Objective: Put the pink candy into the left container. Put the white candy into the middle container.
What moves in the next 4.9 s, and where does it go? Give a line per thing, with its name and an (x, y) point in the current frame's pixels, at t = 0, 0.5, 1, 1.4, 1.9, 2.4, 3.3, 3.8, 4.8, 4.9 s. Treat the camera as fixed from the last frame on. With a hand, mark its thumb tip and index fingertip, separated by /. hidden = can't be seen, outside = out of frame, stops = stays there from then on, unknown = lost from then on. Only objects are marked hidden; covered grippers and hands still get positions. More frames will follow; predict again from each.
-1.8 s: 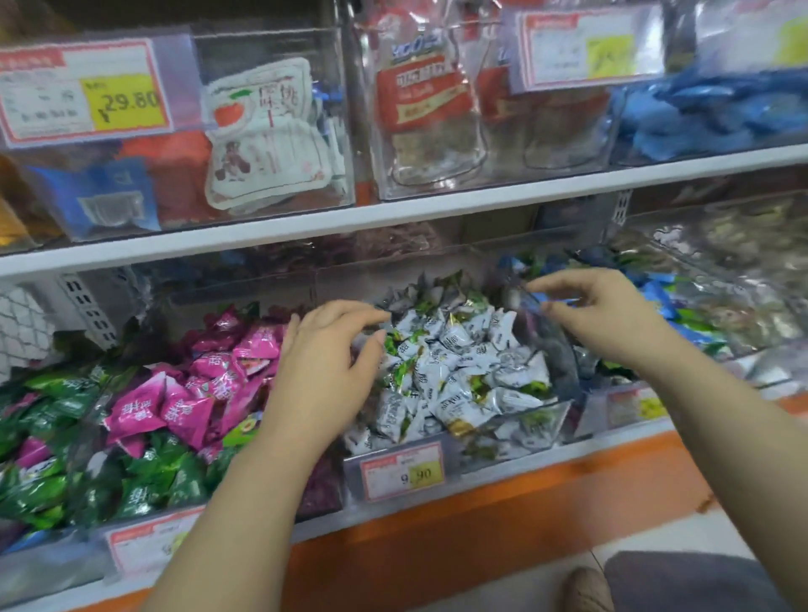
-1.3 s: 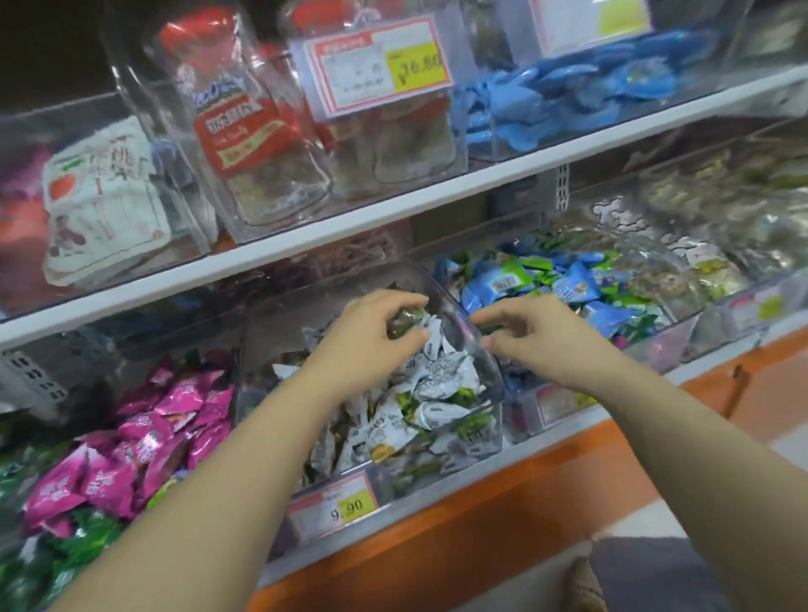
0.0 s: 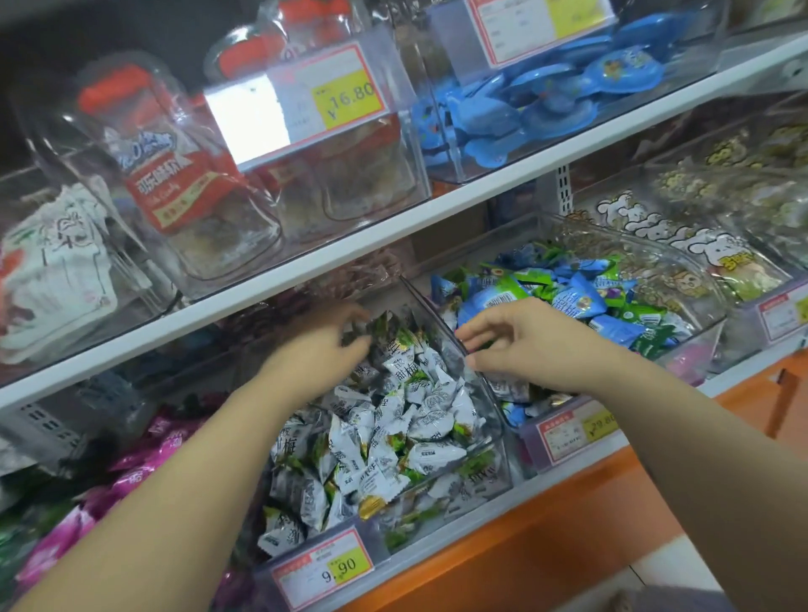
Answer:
left hand: (368, 332)/(374, 318) (429, 358)/(418, 338) (371, 398)/(375, 381) (398, 315)/(399, 296) (411, 347)/(421, 343) (389, 386)/(412, 363) (387, 350)/(388, 340) (331, 356)/(337, 345) (461, 441)/(480, 409) (451, 428)/(472, 403)
right hand: (459, 359)/(449, 336) (450, 353)/(445, 331) (452, 355)/(445, 333) (451, 357)/(445, 333) (450, 356)/(443, 332) (449, 358)/(446, 335) (445, 354)/(441, 333) (449, 355)/(446, 334) (472, 378)/(450, 352) (473, 375)/(451, 351)

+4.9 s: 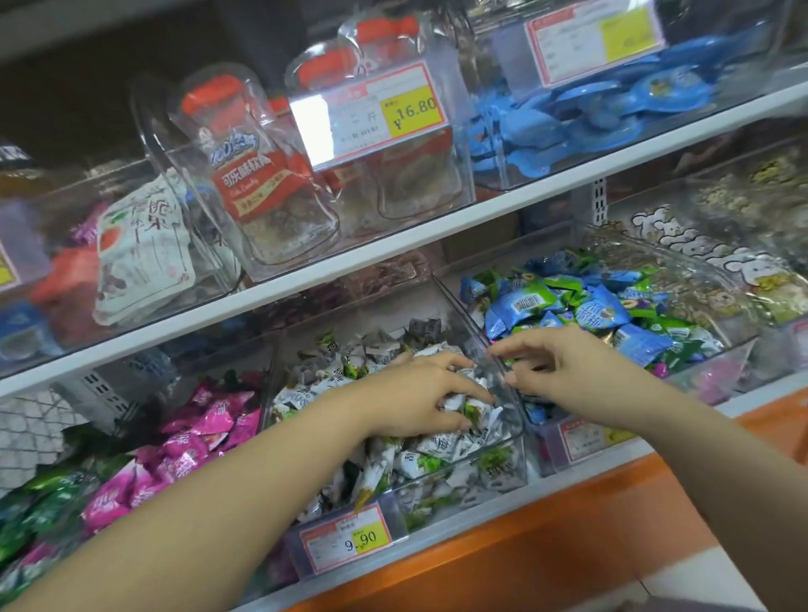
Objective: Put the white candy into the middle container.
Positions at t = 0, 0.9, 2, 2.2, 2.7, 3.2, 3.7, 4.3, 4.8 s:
left hand: (474, 420)/(495, 398) (420, 352)/(417, 307) (291, 441)/(290, 407) (284, 433)/(285, 407) (272, 433)/(279, 404) stops
right hand: (500, 371)/(479, 347) (497, 364)/(474, 345) (401, 336)/(403, 333) (389, 334)/(397, 325) (372, 442)/(349, 403) (386, 362)/(373, 326) (329, 437)/(305, 417) (367, 376)/(359, 344) (351, 427)/(320, 413)

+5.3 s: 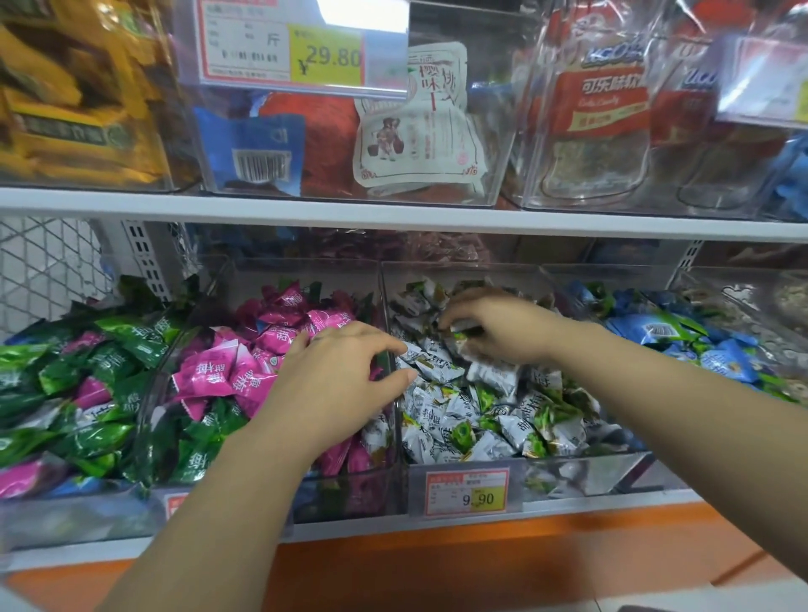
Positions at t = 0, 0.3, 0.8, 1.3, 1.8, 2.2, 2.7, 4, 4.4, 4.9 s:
white wrapped candy: hidden hidden hidden hidden hidden hidden hidden (655, 399) (661, 377) (724, 359)
left hand: (418, 365)/(409, 340) (420, 364)/(412, 344) (419, 364)/(410, 342) (418, 364)/(411, 339) (420, 365)/(412, 342) (417, 366)/(410, 342) (418, 360)/(419, 339) (579, 342)/(545, 307) (581, 400)/(571, 368) (727, 361)/(733, 314)
right hand: (462, 345)/(434, 323) (424, 435)/(416, 444) (439, 446)/(412, 430) (458, 410)/(425, 387) (455, 455)/(460, 480) (448, 387)/(428, 396) (519, 347)/(492, 354) (662, 390)/(655, 388) (683, 376)/(686, 384) (747, 361)/(741, 379)

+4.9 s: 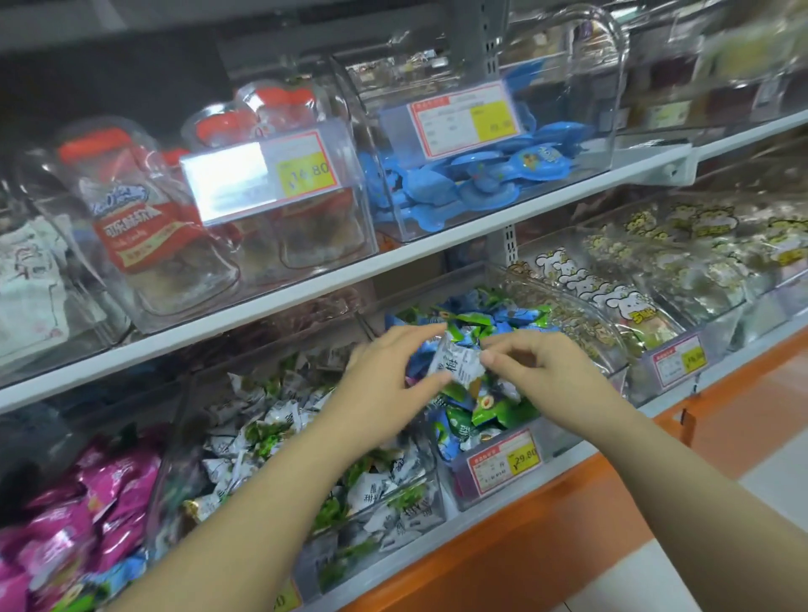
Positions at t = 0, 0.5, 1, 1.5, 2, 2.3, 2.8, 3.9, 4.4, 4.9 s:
white wrapped candy: (457, 361) (367, 376) hidden hidden hidden hidden hidden hidden hidden hidden
white wrapped candy: hidden hidden hidden (471, 434) (455, 405) (337, 376) hidden hidden hidden hidden
white wrapped candy: hidden hidden hidden hidden hidden hidden hidden (535, 344) (552, 329) (531, 338)
left hand: (452, 365)/(452, 317) (379, 386)/(373, 354) (348, 402)/(350, 368) (431, 398)/(443, 376) (466, 414)/(467, 354) (341, 380)/(337, 343) (357, 432)/(353, 392) (443, 387)/(463, 358) (435, 364)/(430, 350) (465, 384)/(458, 377)
right hand: (476, 355)/(478, 373) (477, 436)/(472, 416) (474, 466)/(461, 432) (462, 423)/(465, 427) (453, 366)/(461, 397) (473, 356)/(471, 366) (523, 364)/(511, 351) (550, 331)/(553, 329) (569, 314)/(571, 310) (543, 321)/(544, 316)

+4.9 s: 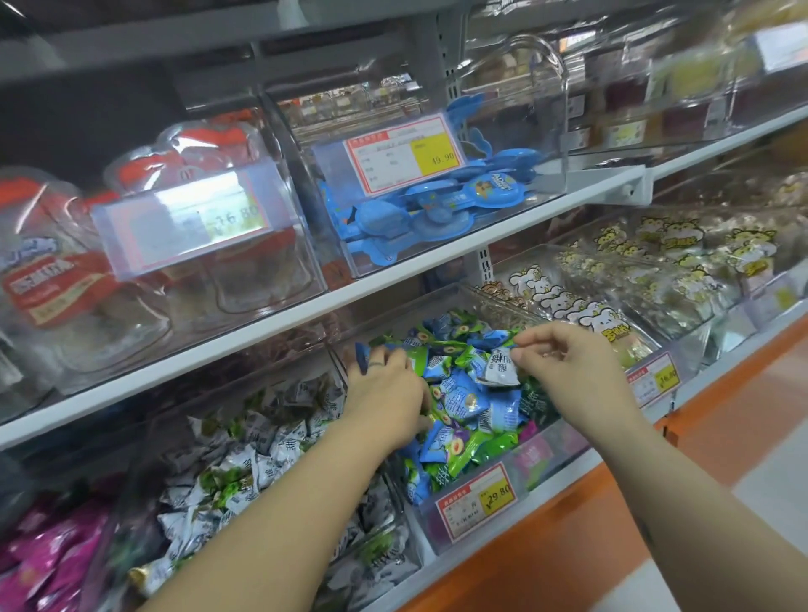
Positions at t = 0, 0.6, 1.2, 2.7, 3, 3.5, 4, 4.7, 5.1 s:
white wrapped candy: (497, 367) (451, 373) (295, 404) hidden hidden hidden hidden hidden hidden
white wrapped candy: hidden (420, 353) (303, 384) hidden hidden hidden hidden hidden hidden
white wrapped candy: hidden hidden hidden (381, 367) (324, 397) hidden hidden hidden hidden
left hand: (436, 416)/(429, 409) (403, 336)/(405, 347) (320, 391)/(285, 351) (355, 431)/(373, 405) (336, 397)/(326, 354) (295, 432)/(305, 408) (362, 425)/(376, 393) (362, 432)/(378, 398) (342, 416)/(351, 377)
right hand: (509, 349)/(509, 344) (463, 353)/(467, 347) (406, 395)/(402, 393) (380, 362)/(386, 354) (336, 398)/(330, 388) (390, 412)/(380, 378) (394, 401)/(392, 386) (384, 374)/(375, 360) (379, 355)/(380, 350)

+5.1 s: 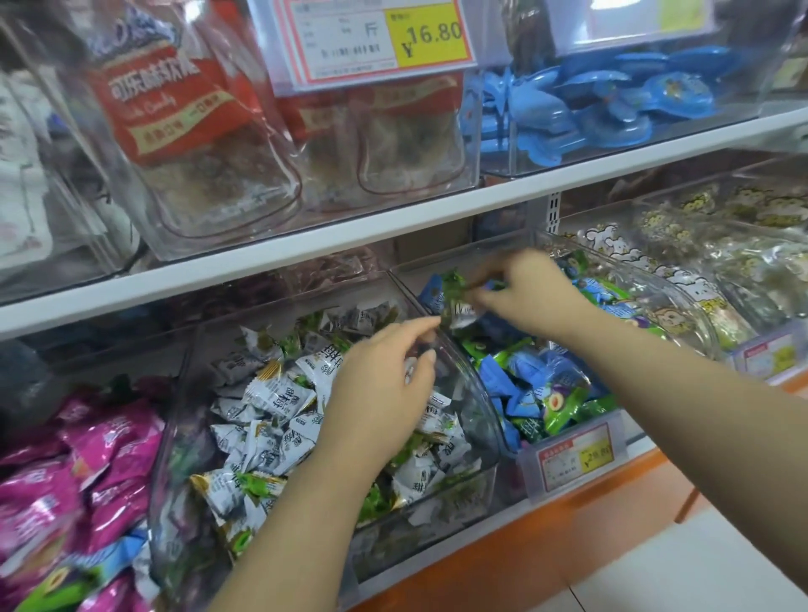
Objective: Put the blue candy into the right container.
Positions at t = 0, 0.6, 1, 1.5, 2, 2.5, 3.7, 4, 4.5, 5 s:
white wrapped candy: (460, 305) (361, 348) hidden hidden hidden hidden hidden hidden hidden hidden
white wrapped candy: hidden hidden hidden hidden hidden hidden (476, 298) (459, 298) (386, 342) (391, 349)
left hand: (435, 347)/(446, 306) (369, 351)/(362, 310) (429, 342)/(448, 301) (437, 357)/(466, 316) (434, 351)/(468, 321) (432, 349)/(467, 322) (444, 334)/(460, 291) (464, 308)/(479, 261) (389, 334)/(391, 300) (651, 334)/(670, 314)
right hand: (465, 289)/(464, 285) (508, 303)/(505, 308) (459, 335)/(445, 319) (485, 392)/(453, 353) (475, 354)/(457, 343) (446, 354)/(428, 329) (468, 304)/(470, 280) (480, 289)/(474, 290) (674, 336)/(661, 326) (750, 346)/(713, 321)

